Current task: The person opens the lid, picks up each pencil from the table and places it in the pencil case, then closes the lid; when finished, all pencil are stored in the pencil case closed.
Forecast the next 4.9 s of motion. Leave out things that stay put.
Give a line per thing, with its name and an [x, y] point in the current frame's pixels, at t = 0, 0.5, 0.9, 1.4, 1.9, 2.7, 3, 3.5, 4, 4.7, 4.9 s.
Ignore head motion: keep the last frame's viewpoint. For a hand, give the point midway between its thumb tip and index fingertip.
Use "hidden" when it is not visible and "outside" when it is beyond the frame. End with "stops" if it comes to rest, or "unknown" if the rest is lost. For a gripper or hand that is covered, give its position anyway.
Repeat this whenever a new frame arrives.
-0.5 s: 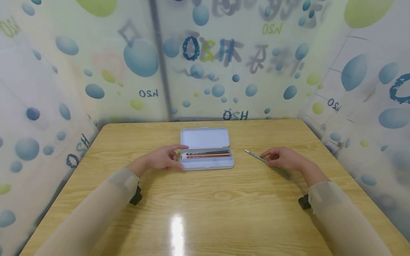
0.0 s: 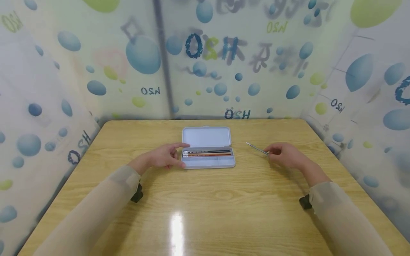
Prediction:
green pencil: [266, 153] [256, 147] [245, 146] [229, 146] [209, 148] stops
left hand: [184, 156] [183, 156] [184, 155] [184, 155] [184, 155] [184, 155] [184, 156] [179, 143] [179, 131] stops
right hand: [263, 155] [253, 148] [241, 147] [224, 147] [208, 149] [204, 149] [212, 146] [232, 140] [229, 132] [225, 131] [225, 131]

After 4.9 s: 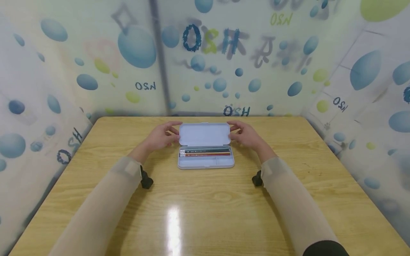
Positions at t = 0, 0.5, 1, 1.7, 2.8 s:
pale lavender hinged pencil case: [206, 147] [206, 147] [206, 148] [206, 156] [206, 157]
left hand: [178, 130] [177, 130] [176, 130] [178, 144] [181, 155]
right hand: [224, 129] [226, 129] [228, 131] [227, 144] [225, 156]

